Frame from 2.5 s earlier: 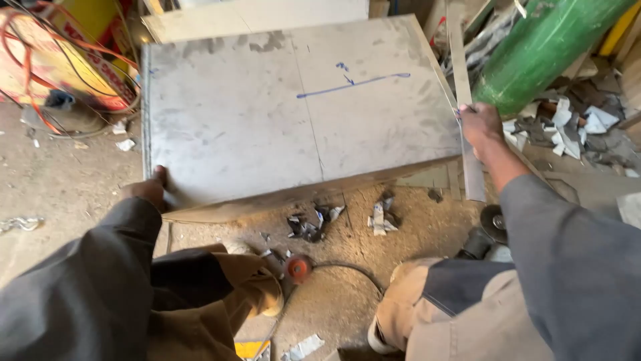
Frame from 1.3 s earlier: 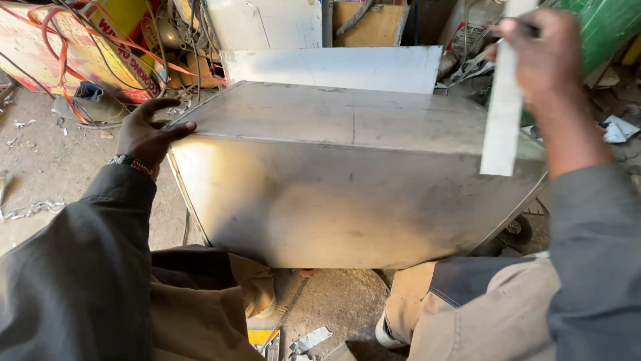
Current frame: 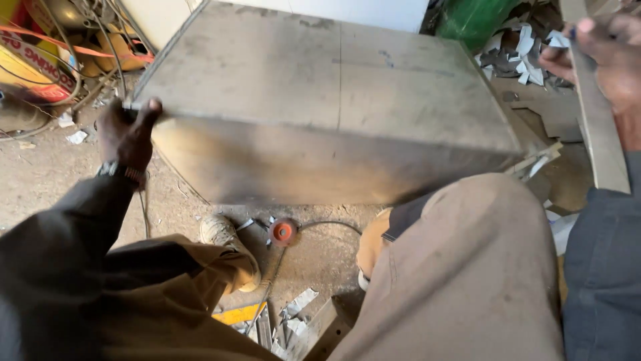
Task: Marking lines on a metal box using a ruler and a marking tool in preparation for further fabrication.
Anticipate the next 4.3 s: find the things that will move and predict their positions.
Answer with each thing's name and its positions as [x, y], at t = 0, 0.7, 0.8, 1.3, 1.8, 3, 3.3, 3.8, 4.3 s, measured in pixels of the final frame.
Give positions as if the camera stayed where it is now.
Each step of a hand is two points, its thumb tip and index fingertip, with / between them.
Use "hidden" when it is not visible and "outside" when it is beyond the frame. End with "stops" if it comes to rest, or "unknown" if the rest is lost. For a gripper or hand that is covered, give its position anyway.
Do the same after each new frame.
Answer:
sheet metal box: [325, 108] [310, 50] [305, 45] [305, 89] [335, 122] [336, 106] stops
long steel ruler: [593, 95] [523, 28] [492, 36] [491, 27] [492, 8] [339, 126] [341, 121] stops
small marking scriber: hidden hidden hidden [492, 7] [472, 12] [386, 148] [362, 186] stops
left hand: [159, 99]/[145, 119] [147, 3]/[137, 31] [173, 54]/[173, 81] [131, 61]/[118, 93] [175, 90]/[172, 110] [334, 84]/[316, 62] [330, 78]/[320, 57] [329, 76]/[321, 56] [313, 54]/[309, 45]
right hand: [579, 23]/[567, 36] [516, 25]/[515, 31] [489, 26]/[488, 31] [492, 2]/[494, 9] [474, 5]/[475, 11] [365, 188]/[369, 198] [361, 177]/[381, 193] [362, 177]/[379, 193] [361, 176]/[372, 191]

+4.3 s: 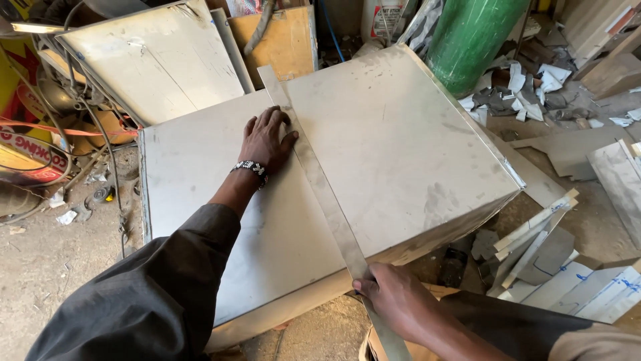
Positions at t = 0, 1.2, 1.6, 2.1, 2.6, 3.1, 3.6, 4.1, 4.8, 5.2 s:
small marking scriber: [355, 292] [354, 295] [356, 291] [357, 267] [359, 242] [360, 216] [352, 218] [349, 216] [344, 272] [340, 278]
left hand: [293, 134]/[288, 125] [294, 117]/[281, 97] [298, 116]/[285, 96] [298, 115]/[285, 97] [298, 117]/[284, 99] [302, 118]/[284, 98] [300, 117]/[284, 97] stops
right hand: [354, 280]/[368, 297] [352, 283]/[377, 296] [358, 293]/[360, 296] [386, 283]/[374, 282] [390, 259]/[371, 284] [365, 218]/[364, 221] [360, 213]/[358, 219] [357, 217]/[356, 222] [350, 274]/[355, 274] [348, 279]/[357, 277]

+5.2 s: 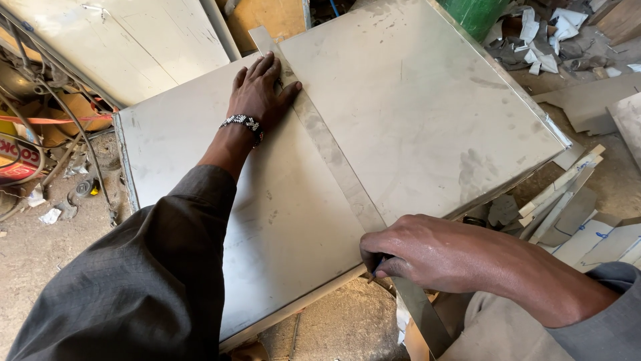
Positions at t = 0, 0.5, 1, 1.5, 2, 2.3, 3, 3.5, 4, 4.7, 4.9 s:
long steel ruler: [351, 186] [349, 185] [349, 185] [350, 187] [351, 187] [351, 187] [350, 185] [344, 172] [339, 165] [335, 156] [333, 154]
small marking scriber: [376, 273] [374, 197] [377, 197] [377, 197] [377, 198] [401, 237] [371, 190] [319, 114] [291, 76] [278, 56] [274, 50]
right hand: [384, 273]/[396, 270] [379, 198]/[385, 203] [380, 197]/[384, 200] [377, 202]/[390, 202] [386, 203]/[385, 209] [404, 243]/[405, 254] [370, 195]/[382, 199] [323, 108]/[328, 121] [296, 74]/[300, 87] [286, 53]/[286, 62] [282, 45]/[281, 59]

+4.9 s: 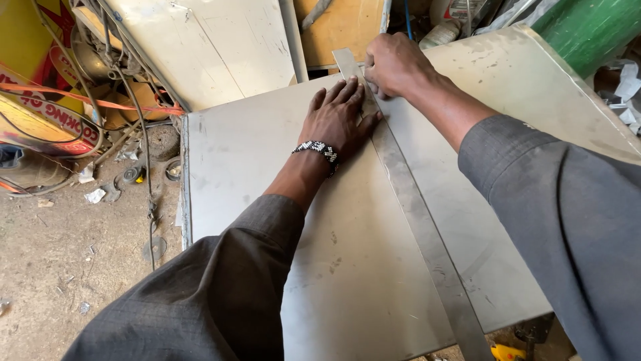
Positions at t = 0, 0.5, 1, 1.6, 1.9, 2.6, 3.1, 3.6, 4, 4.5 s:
long steel ruler: [408, 196] [409, 200] [408, 209] [412, 215] [411, 218] [412, 221] [427, 229] [518, 250] outside [561, 329]
small marking scriber: [367, 74] [363, 71] [393, 121] hidden hidden hidden hidden hidden hidden hidden
left hand: [378, 114]/[361, 82] [377, 116]/[360, 83] [378, 114]/[360, 83] [379, 113]/[359, 84] [378, 113]/[360, 85] [380, 115]/[362, 85] [372, 118]/[356, 95] [334, 175]/[330, 142] [512, 278]/[458, 246] [622, 288]/[554, 300]
right hand: [376, 70]/[373, 84] [371, 70]/[370, 82] [401, 123]/[400, 137] [454, 254]/[471, 270] [519, 330]/[525, 354] [487, 298]/[505, 321] outside outside/[554, 309] outside outside/[628, 276]

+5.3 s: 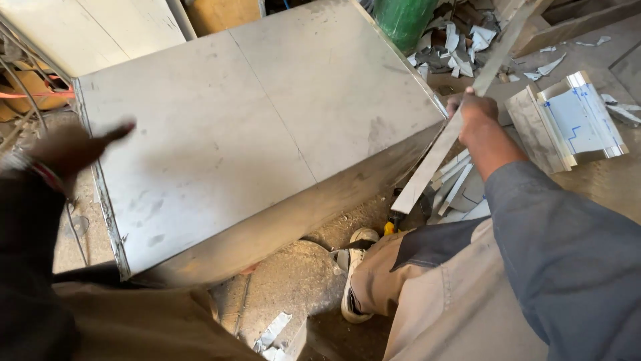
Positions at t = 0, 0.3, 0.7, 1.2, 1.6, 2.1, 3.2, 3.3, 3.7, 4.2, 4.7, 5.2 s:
sheet metal box: [260, 140] [269, 145] [256, 129] [284, 154] [283, 156] [272, 126] [274, 123] [276, 113] stops
long steel ruler: [468, 108] [474, 101] [463, 85] [460, 54] [477, 50] [462, 80] [439, 53] [404, 65] [299, 140] [292, 140] [283, 129] [282, 125]
left hand: [136, 127]/[88, 163] [144, 169]/[107, 194] [74, 135]/[33, 162] [24, 90]/[49, 78] [58, 66]/[24, 84] [77, 84]/[74, 117] [115, 126]/[87, 134] [133, 104]/[89, 89] [257, 69]/[239, 41] [258, 72]/[244, 48] [248, 46]/[235, 23] [248, 44]/[234, 21]
right hand: [472, 90]/[451, 104] [457, 110]/[450, 119] [461, 67]/[462, 62] [464, 25]/[466, 18] [471, 35]/[469, 36] [450, 70]/[455, 71] [429, 15]/[437, 4] [376, 22]/[381, 19] [286, 135]/[277, 150] [308, 161]/[315, 174] [308, 165]/[304, 179] [304, 162]/[310, 171]

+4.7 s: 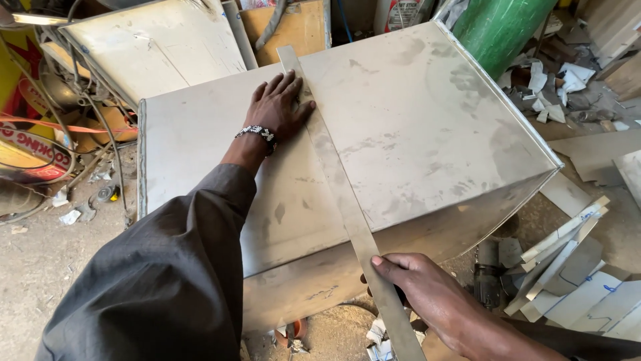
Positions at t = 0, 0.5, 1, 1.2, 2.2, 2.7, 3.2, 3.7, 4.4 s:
left hand: [313, 103]/[301, 77] [314, 101]/[300, 75] [314, 101]/[300, 75] [314, 101]/[300, 75] [314, 101]/[301, 76] [313, 100]/[300, 75] [313, 100]/[300, 75] [313, 101]/[301, 76] [316, 104]/[300, 93]
right hand: [378, 259]/[371, 272] [375, 257]/[379, 262] [376, 247]/[376, 264] [377, 247]/[381, 269] stops

